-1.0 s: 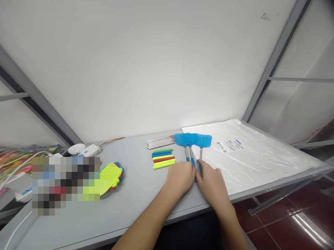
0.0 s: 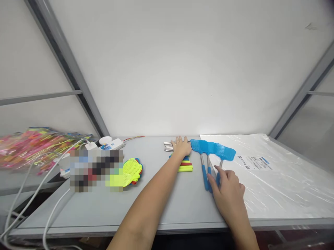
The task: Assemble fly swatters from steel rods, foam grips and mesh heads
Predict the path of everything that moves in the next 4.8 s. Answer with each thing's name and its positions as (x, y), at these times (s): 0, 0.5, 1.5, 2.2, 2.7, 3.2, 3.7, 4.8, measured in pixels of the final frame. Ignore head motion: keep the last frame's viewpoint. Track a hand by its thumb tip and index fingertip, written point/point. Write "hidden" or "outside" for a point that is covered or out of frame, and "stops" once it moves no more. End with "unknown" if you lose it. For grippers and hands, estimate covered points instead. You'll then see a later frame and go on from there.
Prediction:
bunch of steel rods: (175, 146) (171, 147) (164, 151) stops
yellow foam grip: (185, 170) (185, 170) (185, 170) (165, 177) (158, 182) (156, 187) (154, 192) (157, 188)
telescopic steel rod: hidden hidden hidden hidden hidden hidden (166, 145) (181, 180)
right hand: (210, 174)/(214, 167) (201, 182)/(203, 169) (198, 179)/(203, 169) (197, 179)/(198, 170) (176, 173)/(176, 174) (160, 151)/(160, 146) (161, 147)/(161, 143) (191, 179)/(188, 178)

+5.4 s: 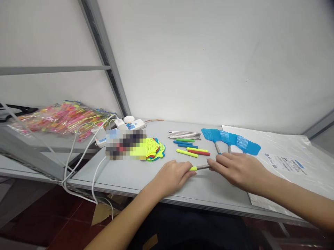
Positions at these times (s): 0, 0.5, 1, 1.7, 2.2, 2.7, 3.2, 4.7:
yellow foam grip: (188, 169) (186, 167) (192, 174) (123, 182) (134, 183) (206, 167) (202, 220) (177, 178)
telescopic steel rod: (205, 167) (202, 163) (205, 173) (131, 151) (135, 150) (210, 127) (213, 188) (196, 167)
yellow mesh swatter head: (146, 148) (146, 148) (146, 148) (148, 151) (158, 153) (258, 149) (241, 160) (229, 151)
left hand: (194, 173)/(189, 175) (192, 170)/(186, 172) (198, 177)/(191, 179) (125, 167)/(132, 171) (134, 158)/(140, 165) (210, 139)/(210, 155) (211, 201)/(218, 204) (189, 176)/(192, 168)
right hand: (220, 165)/(212, 164) (208, 164)/(211, 165) (217, 172)/(215, 179) (148, 159)/(144, 146) (170, 156)/(166, 158) (260, 165)/(253, 156) (239, 175)/(240, 181) (226, 161)/(224, 171)

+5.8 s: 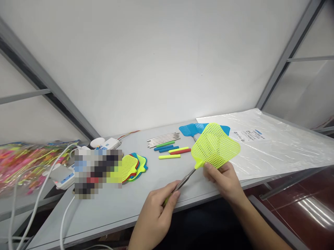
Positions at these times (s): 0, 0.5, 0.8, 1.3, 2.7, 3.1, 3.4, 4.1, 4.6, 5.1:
yellow foam grip: (165, 201) (162, 199) (164, 196) (164, 189) (190, 209) (188, 204) (189, 208) (205, 216) (199, 213) (193, 210)
telescopic steel rod: (184, 181) (185, 177) (184, 175) (186, 173) (211, 165) (206, 158) (222, 150) (219, 148) (215, 151) (234, 146)
yellow mesh swatter head: (215, 146) (217, 148) (213, 147) (221, 150) (238, 117) (229, 111) (262, 86) (240, 80) (244, 82) (270, 87)
left hand: (178, 193)/(182, 181) (179, 188)/(184, 178) (180, 185)/(185, 178) (177, 181)/(182, 174) (199, 194)/(200, 210) (196, 189)/(200, 205) (200, 196)/(203, 212) (210, 194)/(217, 213) unknown
right hand: (205, 164)/(211, 175) (206, 164)/(212, 173) (201, 164)/(202, 167) (204, 166)/(204, 169) (224, 132)/(223, 143) (205, 154)/(203, 164) (238, 119)/(229, 129) (214, 151)/(210, 166) (213, 144)/(209, 154) (248, 121)/(238, 130)

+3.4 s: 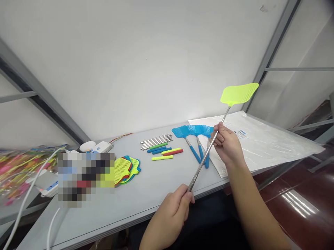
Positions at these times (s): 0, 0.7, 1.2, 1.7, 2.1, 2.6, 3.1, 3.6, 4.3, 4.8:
yellow foam grip: (180, 205) (194, 210) (189, 208) (183, 205) (177, 203) (132, 227) (159, 203) (134, 216) (71, 205) (117, 163)
telescopic steel rod: (209, 149) (207, 147) (204, 150) (222, 144) (225, 145) (224, 153) (232, 140) (230, 152) (210, 163) (209, 146)
yellow mesh swatter head: (239, 94) (222, 87) (226, 89) (250, 92) (271, 98) (279, 105) (268, 97) (274, 109) (286, 131) (288, 132)
left hand: (190, 192)/(193, 207) (199, 190)/(206, 207) unknown
right hand: (222, 121)/(215, 130) (202, 151)/(199, 164) (201, 144)/(198, 154) (231, 123)/(223, 131) (231, 131)/(226, 138) (245, 129)/(239, 135) (201, 156)/(197, 169) (229, 137)/(228, 151) (270, 137)/(278, 137) (251, 132)/(246, 135)

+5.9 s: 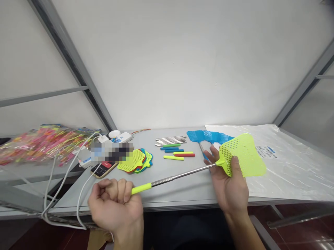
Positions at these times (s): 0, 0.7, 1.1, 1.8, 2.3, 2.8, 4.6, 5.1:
yellow foam grip: (138, 189) (236, 159) (217, 154) (211, 157) (210, 160) stops
yellow foam grip: (174, 158) (174, 158) (174, 158) (174, 158) (174, 158) (174, 158) (164, 160) (179, 166)
telescopic steel rod: (184, 174) (240, 138) (212, 141) (207, 145) stops
telescopic steel rod: hidden hidden hidden hidden hidden hidden (184, 139) (190, 157)
yellow mesh swatter head: (242, 156) (248, 108) (206, 130) (203, 134) stops
left hand: (107, 185)/(112, 189) (198, 178)/(201, 172) (167, 168)/(168, 164) (168, 169)/(169, 166) (169, 169)/(170, 166) (169, 169)/(170, 167) (161, 159)/(165, 157) (172, 164)/(177, 164)
right hand: (232, 157)/(217, 148) (226, 151)/(226, 146) (216, 150)/(214, 141) (214, 153)/(210, 148) (218, 156)/(218, 151) (216, 155)/(214, 151) (189, 137)/(188, 138) (198, 153)/(194, 154)

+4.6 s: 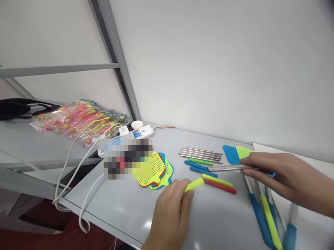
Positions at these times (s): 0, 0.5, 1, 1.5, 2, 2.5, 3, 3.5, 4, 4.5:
yellow foam grip: (191, 186) (213, 208) (205, 215) (177, 202) (115, 221) (119, 232) (221, 247) outside outside outside
telescopic steel rod: (232, 168) (244, 214) (219, 216) (166, 198) (123, 184) (127, 195) (243, 220) (270, 243) outside outside
yellow mesh swatter head: (149, 168) (149, 168) (149, 168) (149, 168) (146, 171) (164, 168) (285, 191) outside outside outside
left hand: (190, 191)/(195, 186) (206, 207)/(211, 206) (197, 216)/(200, 228) (170, 212)/(175, 220) (115, 211)/(124, 199) (118, 220)/(132, 213) (232, 238)/(239, 247) outside outside outside
right hand: (245, 172)/(239, 168) (268, 219)/(253, 210) (226, 217)/(222, 225) (182, 197)/(182, 195) (140, 200)/(141, 175) (176, 182)/(171, 182) (292, 216)/(284, 205) outside outside outside

